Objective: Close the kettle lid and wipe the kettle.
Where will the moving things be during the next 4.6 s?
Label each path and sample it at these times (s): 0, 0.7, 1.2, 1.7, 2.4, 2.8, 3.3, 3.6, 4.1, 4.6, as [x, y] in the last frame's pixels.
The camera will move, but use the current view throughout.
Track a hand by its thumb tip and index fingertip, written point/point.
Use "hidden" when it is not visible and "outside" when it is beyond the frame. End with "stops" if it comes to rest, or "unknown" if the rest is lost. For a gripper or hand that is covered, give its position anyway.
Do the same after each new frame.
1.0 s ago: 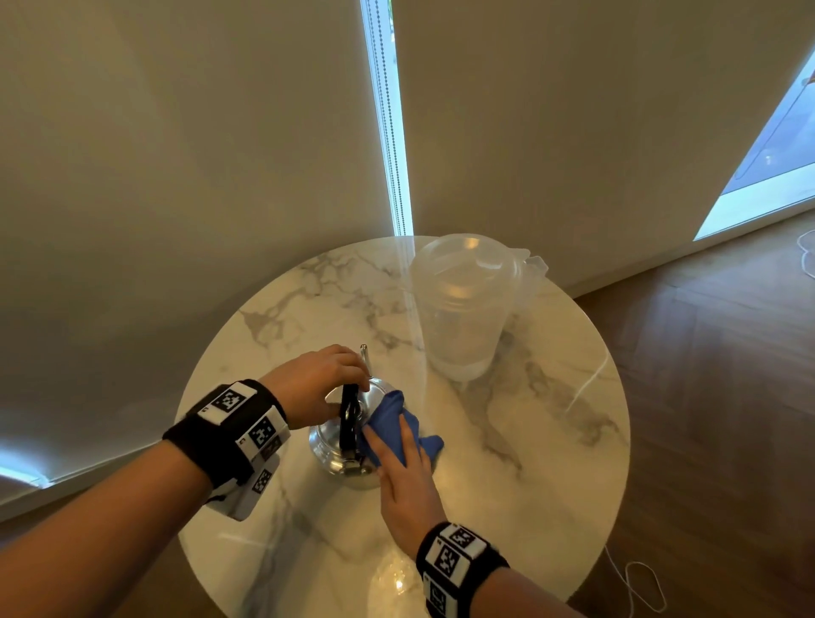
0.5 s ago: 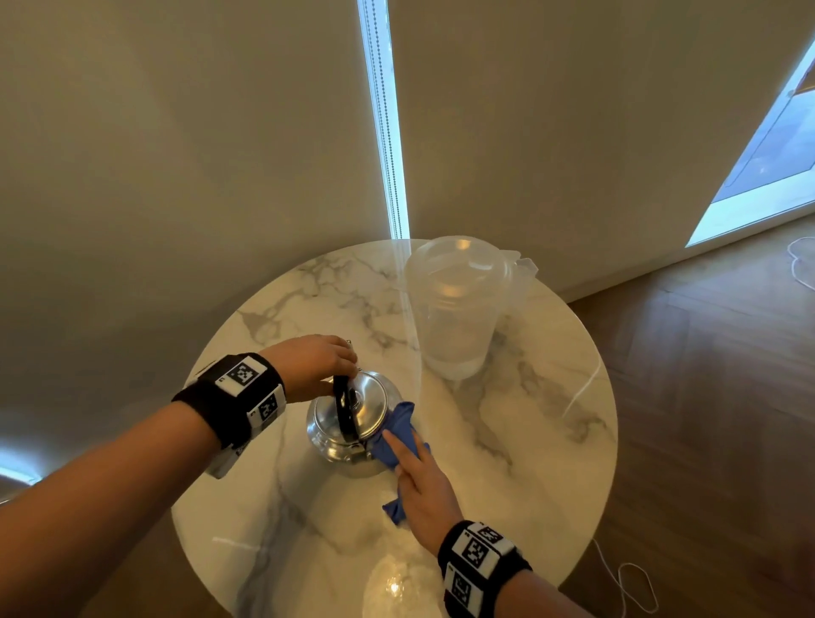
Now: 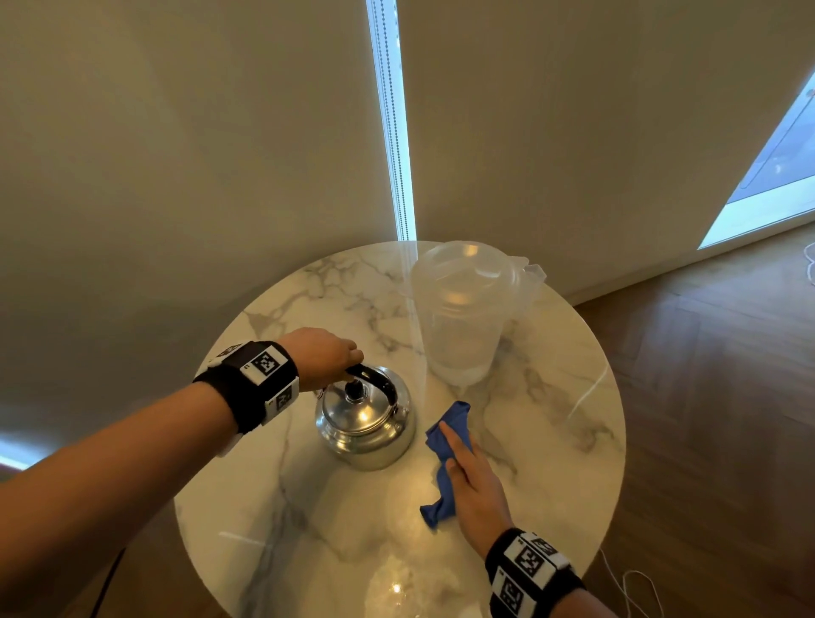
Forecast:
silver kettle with black handle: [364, 417] [369, 390] [363, 380] [365, 380] [363, 387] [363, 387] [364, 382] [361, 382] [363, 382] [366, 389]
blue cloth: [446, 456] [419, 415] [401, 391] [374, 421] [311, 415] [322, 446] [380, 393] [388, 390] [384, 408] [465, 431]
left hand: [352, 374]/[356, 361] [361, 345]/[348, 340] [329, 347]/[334, 348] [335, 359]/[333, 352] stops
right hand: [449, 459]/[437, 424] [422, 415]/[411, 380] [359, 401]/[380, 369] [303, 489]/[339, 406] [290, 442]/[292, 388] [311, 466]/[310, 420] [370, 433]/[356, 380] [378, 409]/[370, 365] [368, 432]/[362, 384] [479, 441]/[469, 385]

